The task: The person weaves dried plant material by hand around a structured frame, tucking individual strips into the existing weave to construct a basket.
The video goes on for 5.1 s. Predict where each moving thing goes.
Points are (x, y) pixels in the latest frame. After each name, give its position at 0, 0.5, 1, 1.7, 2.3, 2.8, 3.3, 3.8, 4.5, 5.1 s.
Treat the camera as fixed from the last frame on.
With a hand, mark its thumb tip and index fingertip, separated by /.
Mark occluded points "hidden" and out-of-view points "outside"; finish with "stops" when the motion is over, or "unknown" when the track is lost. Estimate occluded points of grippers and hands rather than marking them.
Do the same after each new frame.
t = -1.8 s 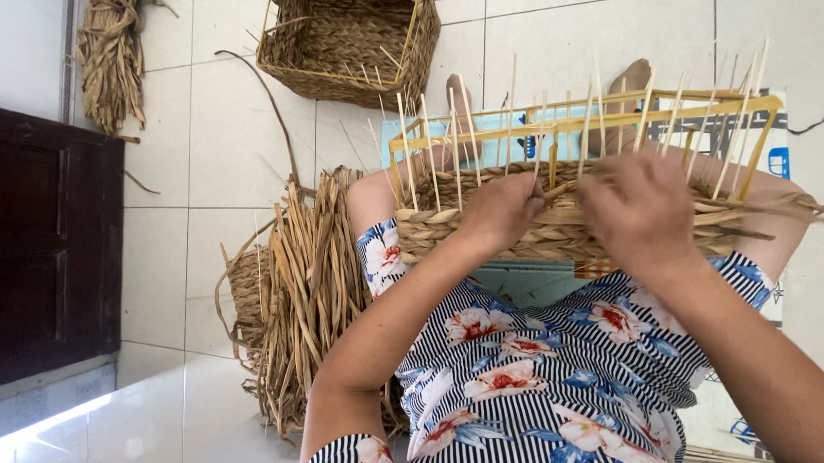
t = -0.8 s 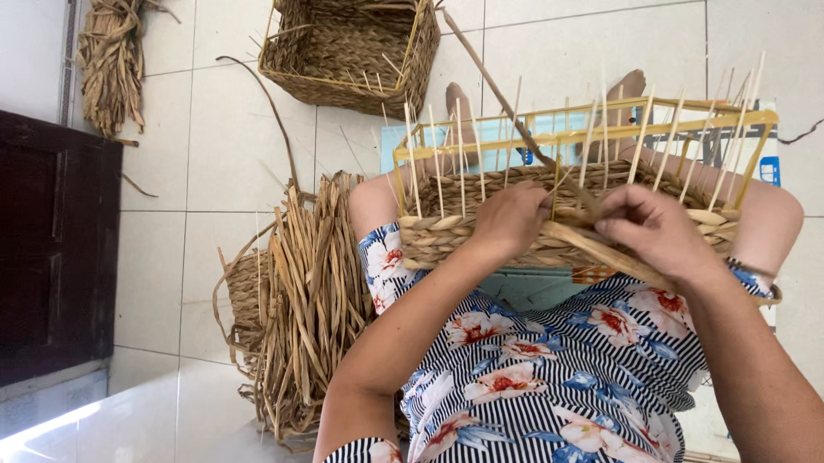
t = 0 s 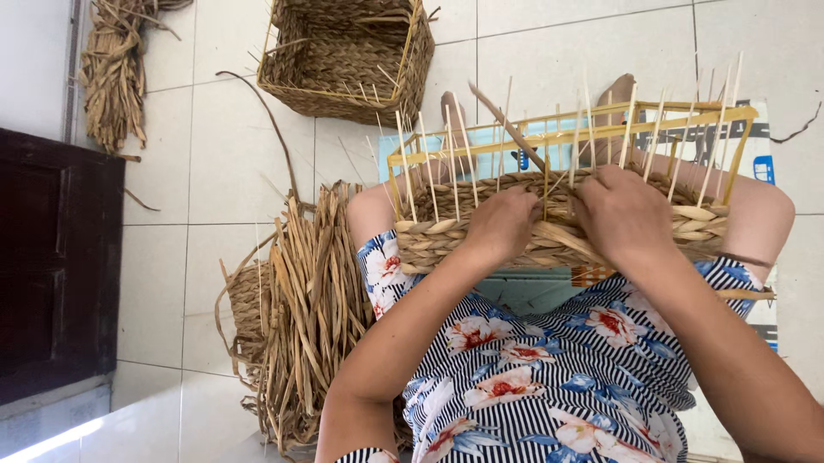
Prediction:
partly woven basket with yellow frame: (569, 199) (564, 198) (561, 199) (564, 199) (561, 198) (555, 193) (553, 196) (554, 193) (552, 191) (537, 196)
thin brown dried strip: (512, 132) (758, 224) (801, 267) (588, 247) (634, 292) (799, 208) (672, 108) (753, 138) (788, 255) (724, 283)
wide tan dried strip: (573, 244) (614, 260) (769, 200) (668, 176) (623, 226) (752, 186) (786, 220) (633, 261) (806, 176) (691, 112)
left hand: (536, 212)/(532, 216) (548, 201)/(557, 191) (554, 219)/(554, 214) (551, 213)/(548, 211) (569, 207)/(554, 201) (580, 224)/(584, 208) (579, 218)/(575, 211) (578, 212)/(581, 209) (610, 215)/(600, 205) (587, 202)/(585, 198)
right hand: (574, 204)/(591, 200) (725, 228)/(718, 243) (629, 198)/(631, 190) (594, 186)/(584, 204) (620, 239)/(627, 232) (621, 215)/(624, 210) (577, 206)/(577, 191) (648, 209)/(648, 180) (656, 206)/(664, 202) (639, 185)/(612, 209)

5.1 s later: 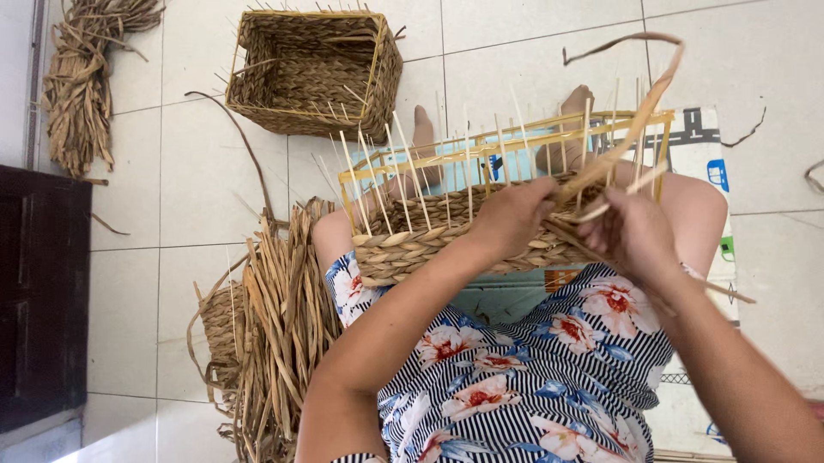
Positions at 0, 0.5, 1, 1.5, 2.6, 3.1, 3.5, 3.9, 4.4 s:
thin brown dried strip: (689, 279) (616, 288) (719, 278) (662, 103) (645, 217) (667, 205) (617, 229) (622, 258) hidden
wide tan dried strip: (637, 122) (682, 132) (732, 231) (768, 214) (686, 159) (729, 137) (653, 171) (642, 205) (642, 208)
left hand: (557, 207)/(554, 202) (558, 206)/(548, 211) (569, 207)/(570, 200) (577, 210)/(570, 210) (587, 215)/(592, 207) (595, 201)/(588, 199) (583, 206)/(583, 200) (596, 209)/(597, 210) (617, 203)/(619, 193)
right hand: (605, 188)/(581, 212) (619, 213)/(622, 209) (591, 277)/(612, 236) (591, 219)/(591, 210) (624, 265)/(644, 248) (659, 242)/(660, 226) (628, 187)/(621, 207) (651, 212)/(657, 189) (626, 247)/(639, 226)

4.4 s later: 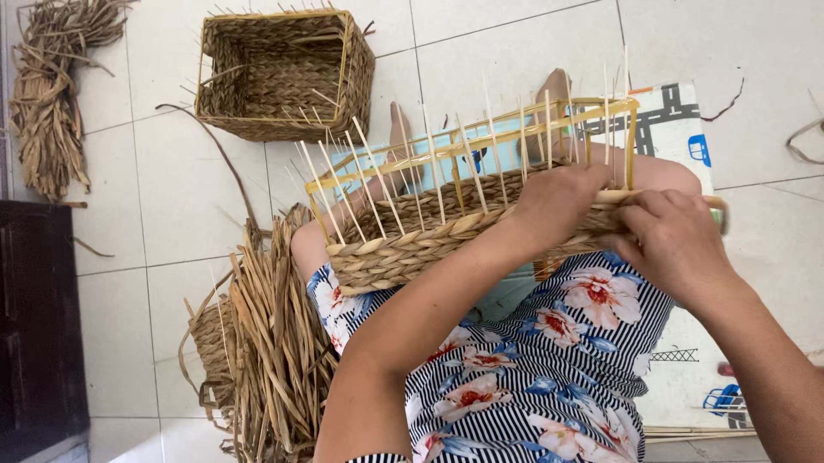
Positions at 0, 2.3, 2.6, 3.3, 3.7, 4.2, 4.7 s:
partly woven basket with yellow frame: (479, 202) hidden hidden hidden (512, 207) (500, 204) (485, 199)
wide tan dried strip: (621, 197) hidden hidden (653, 274) stops
long tan dried strip: hidden hidden (253, 305) (364, 202) (545, 245) (694, 218) (713, 223)
left hand: (596, 193)/(597, 183) (309, 223)/(298, 214) (258, 319)/(252, 321) (364, 240)/(359, 241) (514, 275)/(511, 263) (567, 225)/(568, 205) (605, 245)/(605, 237)

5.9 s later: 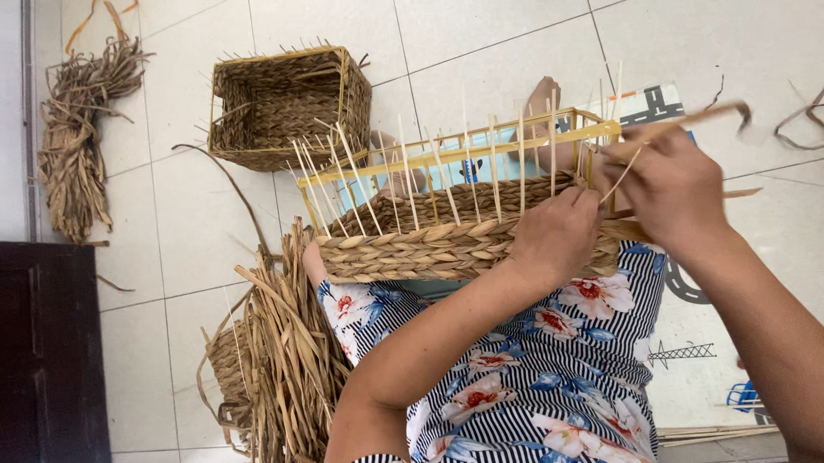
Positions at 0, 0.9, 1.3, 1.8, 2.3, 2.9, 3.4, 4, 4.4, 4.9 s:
partly woven basket with yellow frame: (463, 208) (465, 208) (456, 212) (454, 210) (525, 199) (486, 215) (487, 206) stops
wide tan dried strip: (669, 126) (699, 193) (727, 193) (701, 180) (601, 162) (537, 217) (529, 231) (530, 227) (581, 275) (560, 258)
long tan dried strip: (727, 195) (648, 236) (646, 242) (690, 237) (599, 126) (540, 321) (522, 328) (524, 341) (525, 343) (523, 208)
left hand: (599, 208)/(592, 204) (621, 204)/(623, 192) (619, 194)/(624, 190) (609, 213)/(610, 201) (492, 204)/(484, 201) (414, 267)/(423, 252) (419, 271)/(418, 263) (429, 265)/(427, 259) (424, 254)/(417, 247) (439, 258)/(441, 248)
right hand: (609, 165)/(616, 150) (734, 181)/(741, 182) (742, 206)/(721, 197) (695, 185)/(717, 174) (691, 124)/(668, 132) (558, 191)/(566, 166) (437, 263)/(434, 254) (461, 260)/(451, 245) (461, 267)/(468, 258) (462, 251)/(456, 244)

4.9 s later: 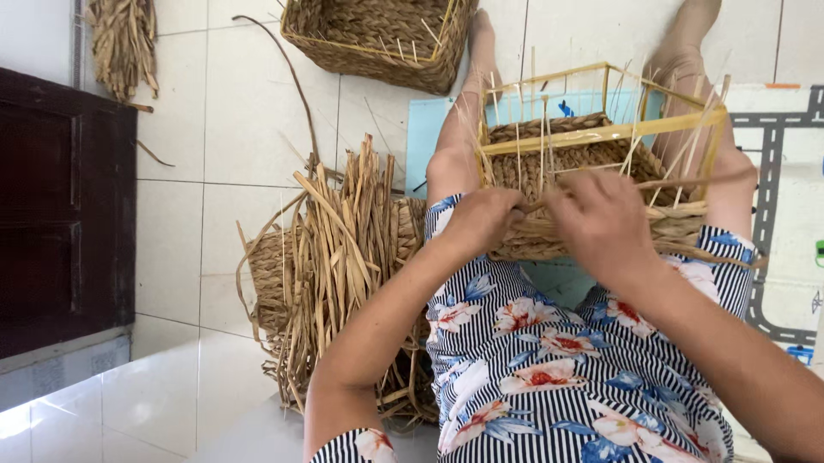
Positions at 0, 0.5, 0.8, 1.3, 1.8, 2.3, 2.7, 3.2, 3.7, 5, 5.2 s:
wide tan dried strip: (695, 253) (711, 285) (585, 270) (584, 258) (677, 156) (684, 173) (658, 204) (599, 219) (723, 238) (539, 271) (617, 292)
long tan dried strip: (657, 185) (643, 174) (695, 251) (701, 273) (694, 205) (620, 289) (622, 312) (630, 312) hidden hidden hidden
left hand: (519, 218)/(524, 208) (515, 219)/(514, 212) (518, 225)/(521, 219) (523, 212)/(522, 199) (528, 215)/(523, 208) (521, 222)/(523, 217) (528, 220)/(531, 212) (538, 206)/(536, 195) (550, 220)/(552, 207) (543, 219)/(538, 203) (399, 202)/(390, 196)
right hand: (560, 218)/(555, 207) (545, 220)/(530, 225) (575, 221)/(573, 190) (569, 237)/(576, 226) (564, 224)/(566, 211) (546, 218)/(544, 195) (576, 230)/(565, 220) (593, 230)/(596, 221) (584, 216)/(581, 205) (568, 227)/(586, 226) (588, 225)/(610, 221)

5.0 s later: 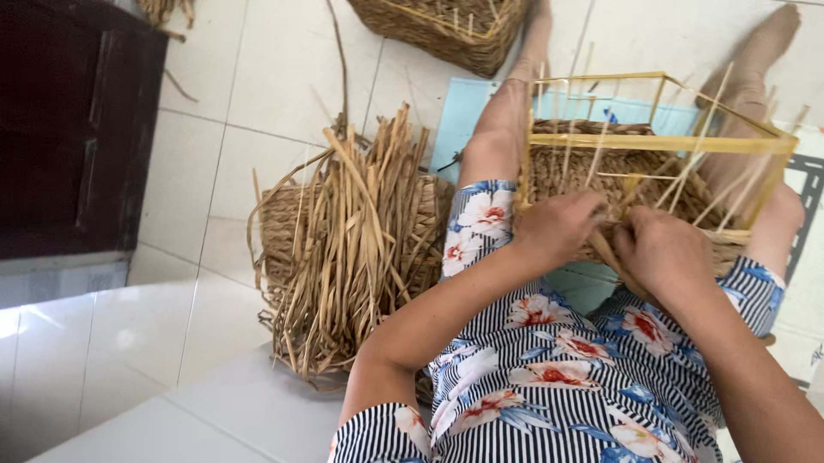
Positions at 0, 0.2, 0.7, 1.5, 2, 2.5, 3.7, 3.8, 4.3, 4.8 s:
wide tan dried strip: (615, 264) (702, 297) (702, 297) (702, 297) (702, 297) (702, 297) (767, 159) (732, 143) (603, 87) (549, 190)
long pale dried strip: (354, 174) (354, 174) (373, 161) (705, 240) (778, 281) (760, 255) (758, 301) (763, 296) (765, 327) (778, 326)
left hand: (589, 220)/(586, 204) (440, 181)/(430, 173) (404, 191)/(397, 185) (538, 213)/(544, 205) (605, 222)/(603, 210) (589, 240)/(590, 233) (607, 213)/(598, 215) (603, 213)/(596, 207) (601, 219)/(605, 213) (610, 214)/(611, 199)
right hand: (612, 233)/(631, 235) (634, 234)/(657, 234) (564, 245)/(567, 239) (752, 286)/(754, 270) (653, 243)/(655, 232) (609, 234)/(612, 218) (635, 205)/(632, 201) (625, 197)/(625, 189) (632, 201)/(630, 191) (633, 232)/(656, 210)

